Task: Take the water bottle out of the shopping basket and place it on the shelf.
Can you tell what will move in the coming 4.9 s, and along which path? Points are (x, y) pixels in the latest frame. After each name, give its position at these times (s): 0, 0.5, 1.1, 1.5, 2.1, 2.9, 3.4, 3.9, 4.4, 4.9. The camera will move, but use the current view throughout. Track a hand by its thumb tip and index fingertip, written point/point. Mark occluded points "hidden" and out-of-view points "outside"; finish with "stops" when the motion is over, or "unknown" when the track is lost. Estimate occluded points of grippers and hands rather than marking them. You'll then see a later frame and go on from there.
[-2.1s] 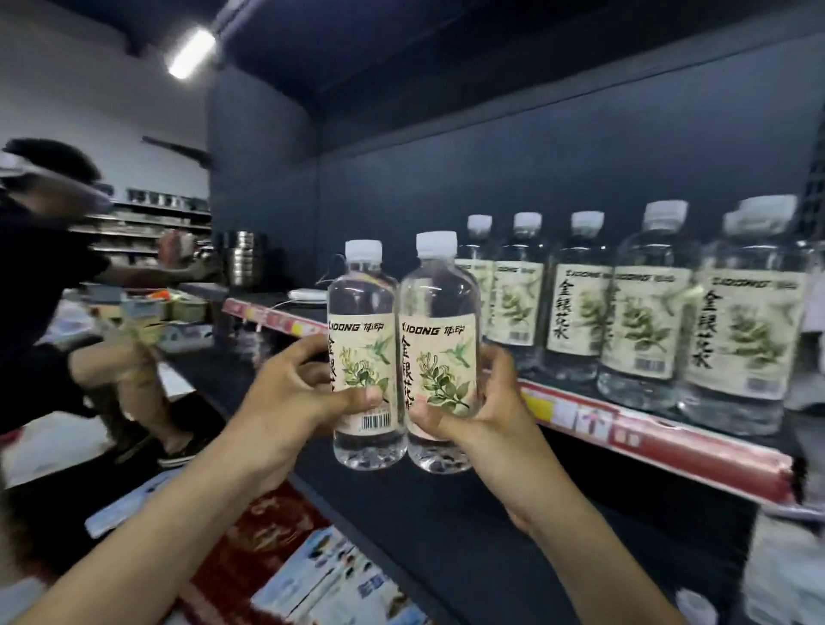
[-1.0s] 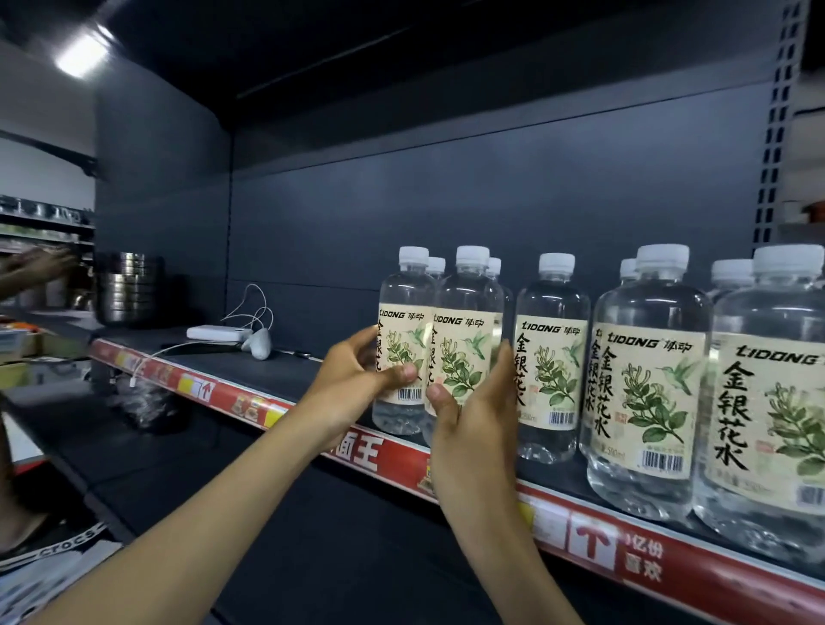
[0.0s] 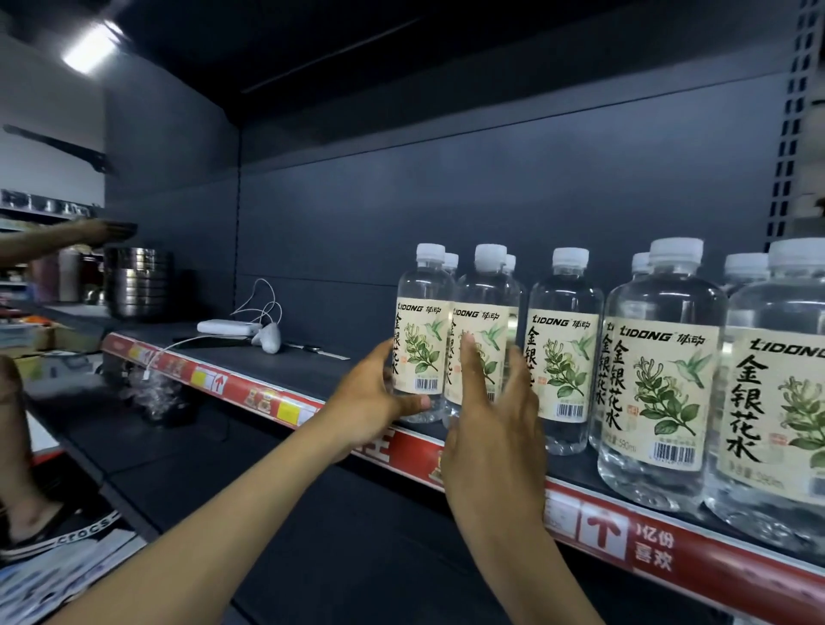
clear honeysuckle water bottle with cream label: (483, 338) (509, 289) stops
clear honeysuckle water bottle with cream label: hidden hidden hidden hidden hidden hidden hidden (463, 445) (460, 357) (453, 364)
clear honeysuckle water bottle with cream label: hidden hidden hidden hidden hidden hidden outside (578, 458) (536, 348) (534, 348)
left hand: (427, 404)/(416, 348) (225, 500)/(224, 400) unknown
right hand: (450, 429)/(477, 326) (286, 495)/(307, 418) unknown

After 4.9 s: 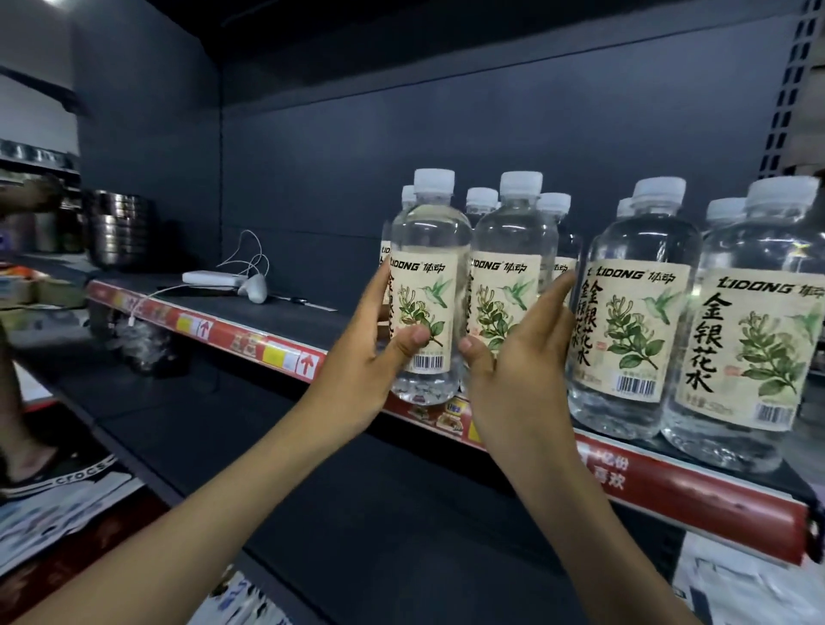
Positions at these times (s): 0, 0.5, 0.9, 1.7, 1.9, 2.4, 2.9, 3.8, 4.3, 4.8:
clear honeysuckle water bottle with cream label: (428, 290) (444, 283) (443, 284) (432, 316) (432, 316) hidden hidden hidden hidden hidden
left hand: (432, 324)/(403, 256) (453, 311)/(411, 247) (448, 358)/(405, 262) (393, 386)/(386, 308) (202, 530)/(205, 430) unknown
right hand: (457, 337)/(569, 263) (474, 340)/(569, 258) (485, 398)/(553, 284) (432, 418)/(467, 307) (308, 507)/(322, 412) unknown

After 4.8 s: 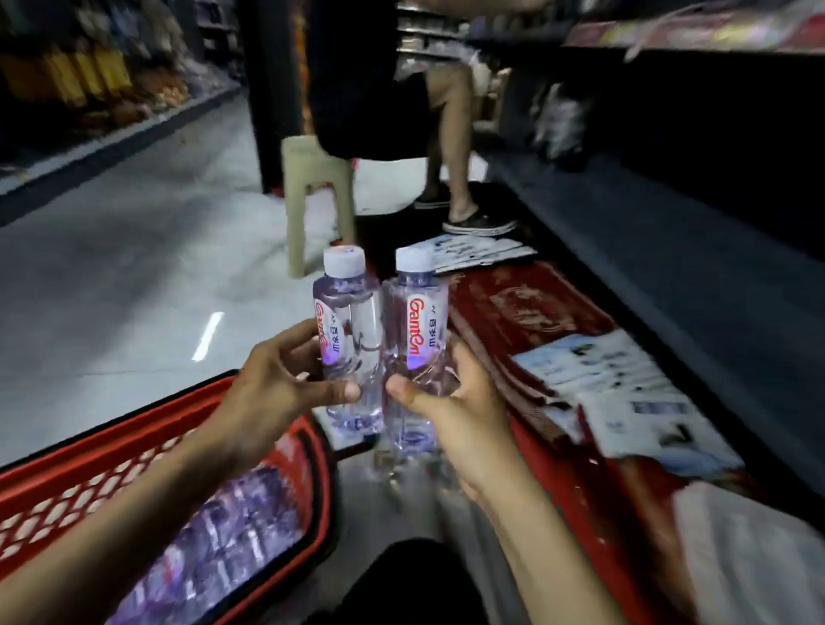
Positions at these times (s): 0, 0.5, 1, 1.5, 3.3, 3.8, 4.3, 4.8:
purple Ganten water bottle: (349, 341) outside outside outside outside stops
purple Ganten water bottle: (416, 348) outside outside outside outside stops
left hand: (363, 405)/(361, 335) outside outside outside outside/(800, 435) outside (191, 487)/(168, 440) (117, 594)/(117, 580)
right hand: (383, 389)/(401, 345) outside outside outside unknown

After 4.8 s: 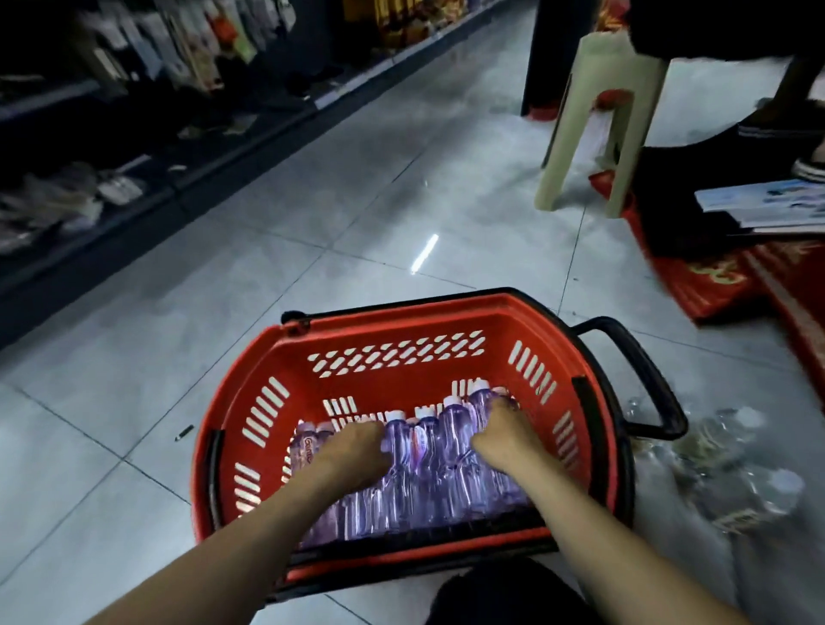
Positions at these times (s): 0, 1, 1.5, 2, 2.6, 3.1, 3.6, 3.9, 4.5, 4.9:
purple Ganten water bottle: hidden (444, 435) (787, 317) hidden hidden hidden hidden hidden hidden hidden
purple Ganten water bottle: hidden (481, 430) outside hidden hidden hidden hidden hidden hidden hidden
left hand: (388, 450)/(386, 437) (446, 425)/(458, 438) (771, 366)/(791, 327) unknown
right hand: (481, 440)/(494, 400) (466, 457)/(467, 443) outside unknown

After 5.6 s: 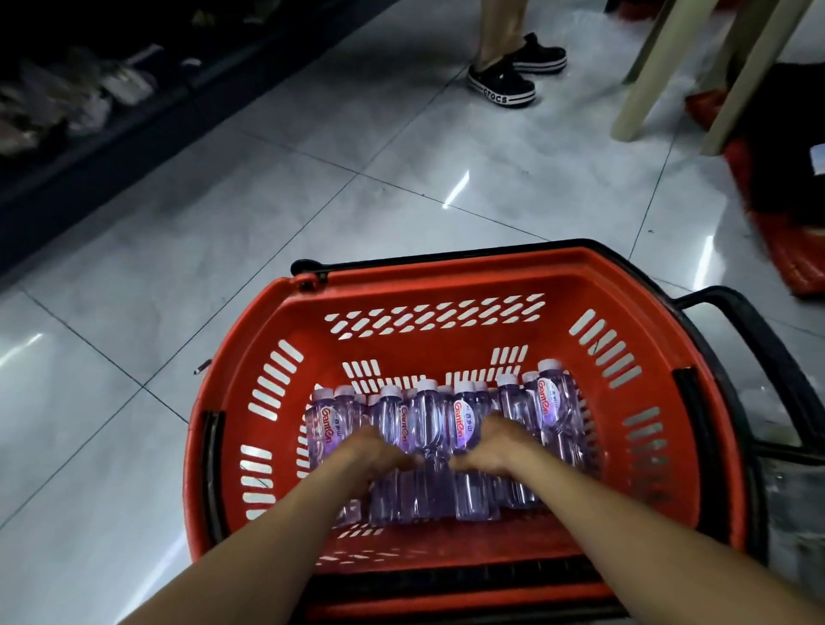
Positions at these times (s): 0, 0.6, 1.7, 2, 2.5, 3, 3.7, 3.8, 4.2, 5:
purple Ganten water bottle: (389, 451) (402, 465) outside hidden hidden hidden hidden hidden hidden hidden
purple Ganten water bottle: (470, 451) (475, 459) outside hidden hidden hidden hidden hidden hidden hidden
left hand: (424, 463)/(384, 447) (424, 480)/(415, 480) unknown
right hand: (449, 460)/(482, 421) (450, 479)/(486, 427) outside unknown

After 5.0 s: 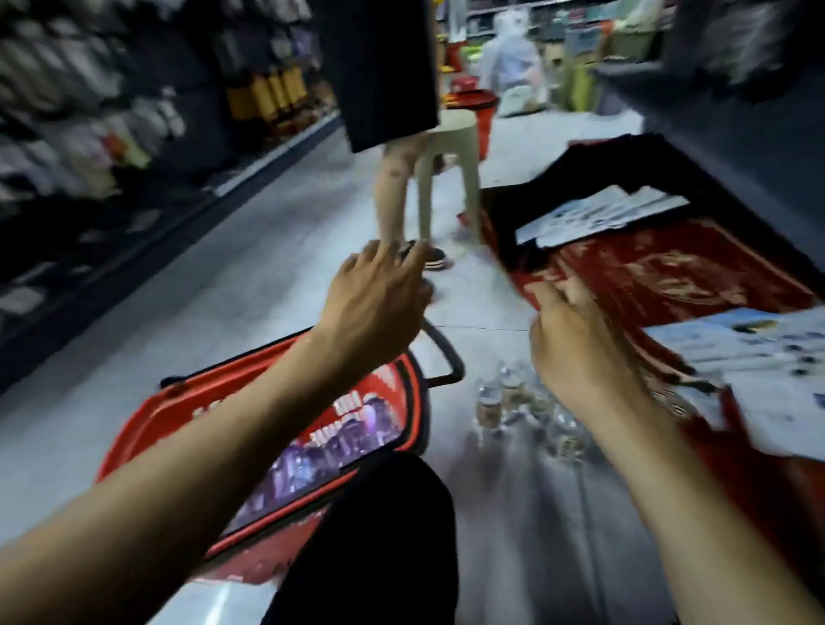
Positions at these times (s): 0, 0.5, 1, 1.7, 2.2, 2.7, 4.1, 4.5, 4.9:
purple Ganten water bottle: hidden hidden (222, 515) (247, 394) (411, 291) hidden hidden hidden hidden
purple Ganten water bottle: hidden (275, 475) (286, 480) (283, 375) (498, 321) hidden hidden hidden hidden
left hand: (426, 290)/(420, 249) (215, 448)/(210, 451) (235, 518)/(227, 519) (259, 402)/(250, 377) (433, 323)/(437, 248) unknown
right hand: (543, 326)/(530, 292) (300, 404)/(296, 392) (263, 509)/(274, 495) (270, 371)/(287, 380) (442, 329)/(485, 289) unknown

